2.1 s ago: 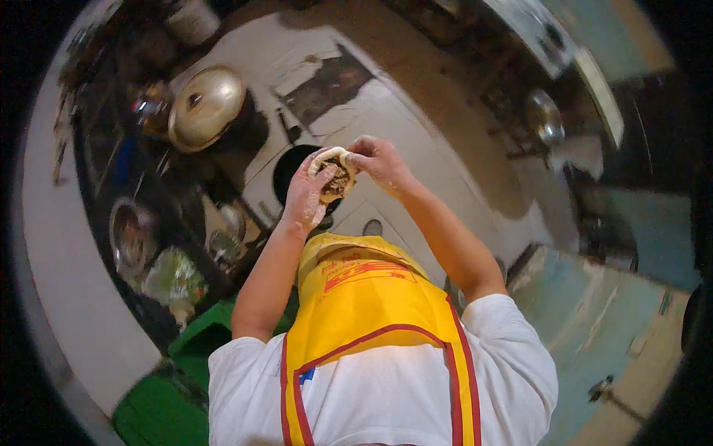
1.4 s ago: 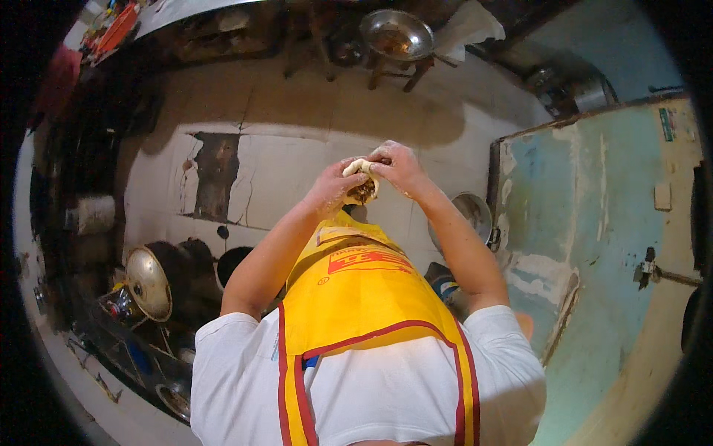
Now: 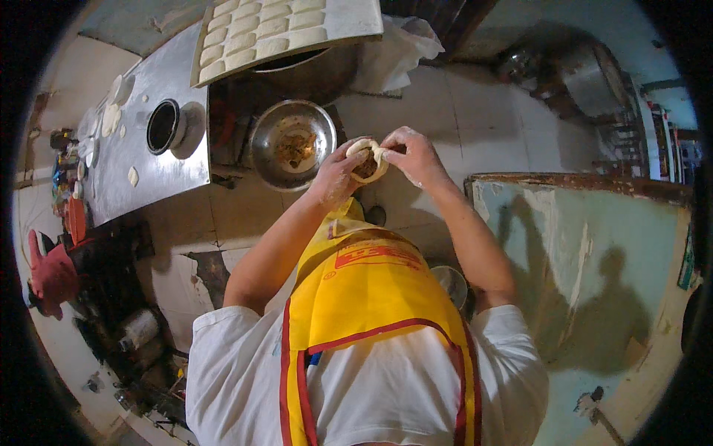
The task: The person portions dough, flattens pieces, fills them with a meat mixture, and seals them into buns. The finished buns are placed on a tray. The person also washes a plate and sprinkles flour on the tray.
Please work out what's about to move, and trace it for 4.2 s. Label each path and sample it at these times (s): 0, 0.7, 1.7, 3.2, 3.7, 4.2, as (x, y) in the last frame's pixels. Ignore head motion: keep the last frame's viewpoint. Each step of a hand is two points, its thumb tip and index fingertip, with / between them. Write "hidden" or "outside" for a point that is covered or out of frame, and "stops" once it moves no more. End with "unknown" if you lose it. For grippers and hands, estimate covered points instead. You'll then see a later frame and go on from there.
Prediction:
meat-filled bun: (367, 161) (380, 33) (399, 3) outside stops
left hand: (362, 150)/(370, 141) (373, 24)/(379, 23) (396, 0)/(395, 2) outside outside outside
right hand: (383, 155)/(382, 146) (396, 28)/(393, 24) outside outside stops

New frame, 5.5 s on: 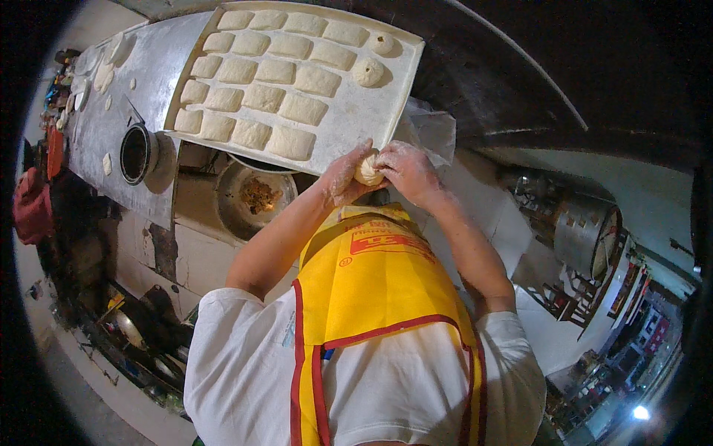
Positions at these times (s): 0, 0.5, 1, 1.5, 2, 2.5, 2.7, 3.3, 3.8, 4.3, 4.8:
meat-filled bun: (370, 169) (362, 107) (375, 107) (370, 108) stops
squarish piece of dough: (107, 164) (107, 164) (107, 164) (107, 164) (107, 164) (107, 164) (107, 164) (107, 164) (107, 164) (107, 164) (122, 159)
left hand: (369, 142)/(385, 152) (369, 112)/(364, 90) (382, 124)/(381, 99) (371, 119)/(352, 87) (377, 120)/(371, 89) (367, 109)/(357, 77) (244, 108)/(267, 104) (273, 325)/(279, 328) (267, 314)/(271, 312) (203, 328)/(207, 330) (172, 301)/(176, 304)
right hand: (382, 169)/(378, 163) (470, 172)/(433, 149) (489, 204)/(455, 186) (477, 203)/(448, 190) (473, 205)/(447, 192) (464, 205)/(438, 192) (445, 197)/(425, 190) (323, 223)/(324, 228) (271, 248)/(276, 247) (147, 248)/(146, 239) (119, 161)/(120, 147)

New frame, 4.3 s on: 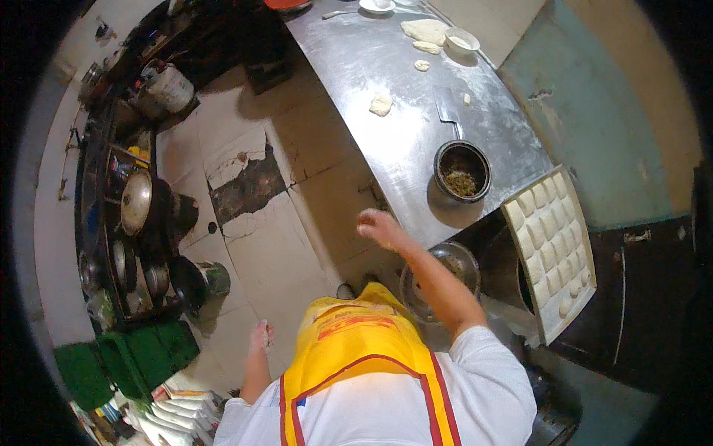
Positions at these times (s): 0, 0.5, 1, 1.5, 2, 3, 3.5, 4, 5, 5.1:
squarish piece of dough: (380, 105) (380, 115) (368, 134) (383, 59) (384, 70) (383, 71) (382, 70) (384, 72) (365, 70) (367, 70)
steel cleaver: (447, 106) (447, 106) (447, 106) (447, 106) (447, 106) (447, 106) (447, 106) (416, 93) (409, 73) (414, 83)
left hand: (264, 320)/(267, 325) (261, 267)/(264, 275) (270, 115)/(271, 121) (358, 59)/(359, 54) (379, 77)/(392, 65) (377, 78)/(385, 68) (374, 70)/(381, 60) (350, 63)/(352, 53) (359, 65)/(360, 60) (365, 67)/(368, 61)
right hand: (361, 229)/(360, 218) (377, 112)/(385, 104) (372, 133)/(377, 128) (398, 93)/(399, 103) (396, 132)/(392, 137) (406, 122)/(404, 127) (430, 128)/(439, 130) (420, 122)/(431, 128) (408, 113)/(413, 123) (413, 127)/(419, 137)

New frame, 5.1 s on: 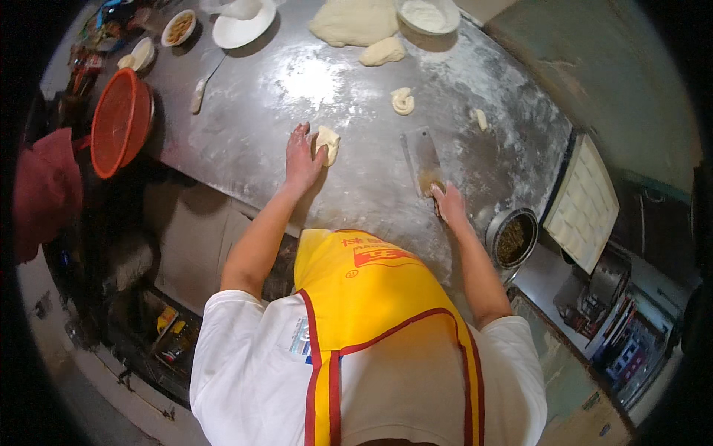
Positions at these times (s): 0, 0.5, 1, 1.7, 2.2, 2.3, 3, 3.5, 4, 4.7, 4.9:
squarish piece of dough: (326, 146) (348, 153) (378, 162) (374, 160) (377, 159) (378, 159) (379, 162) (378, 160) (378, 159) (385, 165) (385, 169)
steel cleaver: (423, 163) (450, 192) (451, 184) (451, 184) (451, 184) (451, 184) (435, 180) (394, 155) (412, 164) (444, 158) (456, 176)
small oblong dough scrap: (481, 118) (481, 118) (479, 117) (390, 165) hidden hidden hidden hidden hidden hidden hidden
left hand: (323, 149)/(316, 131) (345, 174)/(335, 148) (366, 176)/(366, 151) (368, 191)/(375, 168) (379, 192)/(380, 165) (385, 192)/(387, 162) (369, 181)/(364, 149) (376, 191)/(380, 159) (374, 192)/(379, 164) (377, 191)/(380, 162) (379, 199)/(383, 176)
right hand: (433, 187)/(440, 187) (453, 216)/(462, 215) (479, 121)/(487, 117) (390, 154)/(390, 145) (398, 154)/(395, 148) (424, 160)/(421, 152) (440, 211)/(438, 204) (396, 194)/(400, 185) (408, 202)/(416, 192) (438, 194)/(443, 185) (447, 207)/(445, 204)

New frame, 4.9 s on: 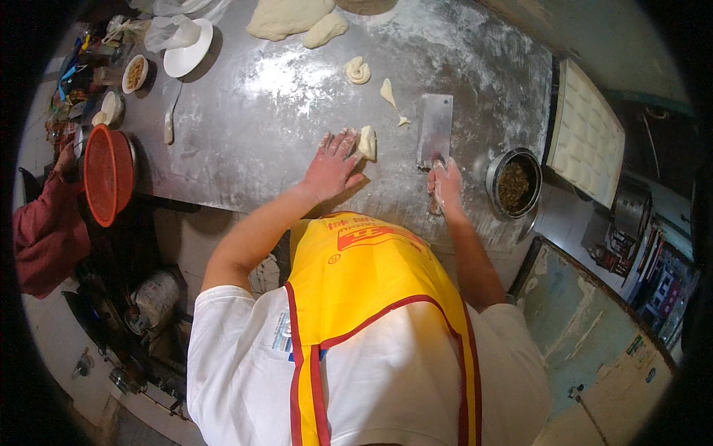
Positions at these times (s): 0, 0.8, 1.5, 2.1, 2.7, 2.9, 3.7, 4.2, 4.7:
squarish piece of dough: (359, 143) (369, 149) (454, 43) stops
steel cleaver: (435, 130) (451, 142) stops
triangular dough scrap: (388, 91) (388, 91) (388, 91) (388, 91) (388, 91) (388, 91) (388, 91) (382, 98) (456, 42)
tiny dough scrap: (403, 120) (403, 120) (403, 120) (403, 120) (399, 119) (438, 72) (459, 35) hidden hidden
left hand: (360, 174)/(359, 150) (295, 129)/(277, 112) (294, 135)/(276, 115) stops
right hand: (436, 166)/(434, 163) (376, 153)/(378, 140) (464, 52)/(472, 38) (449, 49)/(460, 28) (397, 141)/(399, 134) (429, 85)/(431, 82) (460, 47)/(459, 38) (379, 112)/(379, 97) (461, 48)/(462, 37)

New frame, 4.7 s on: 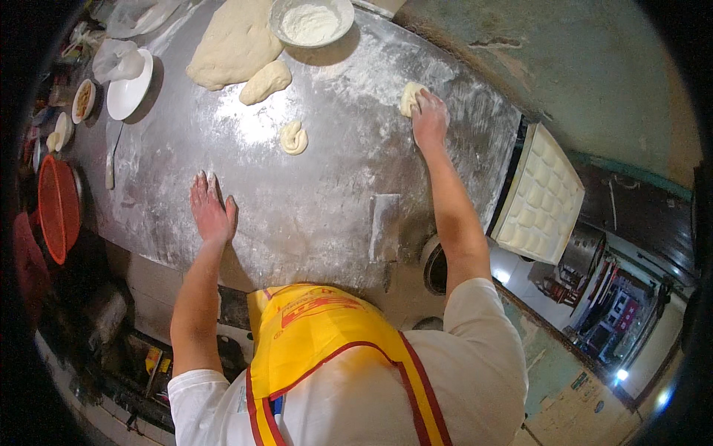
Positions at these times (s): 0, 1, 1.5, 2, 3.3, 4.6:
squarish piece of dough: (413, 99) (413, 104) (414, 105) (394, 122) (366, 129) hidden
steel cleaver: (384, 226) (384, 226) (384, 226) (384, 226) (405, 144) (397, 119)
left hand: (227, 199)/(211, 174) (227, 201)/(209, 177) (228, 201)/(209, 177) (228, 199)/(211, 176) (364, 163)/(375, 130) unknown
right hand: (419, 107)/(424, 93) (413, 79)/(430, 66) (417, 105)/(426, 89) (401, 123)/(400, 113) (384, 190)/(396, 177) (437, 144)/(432, 128)

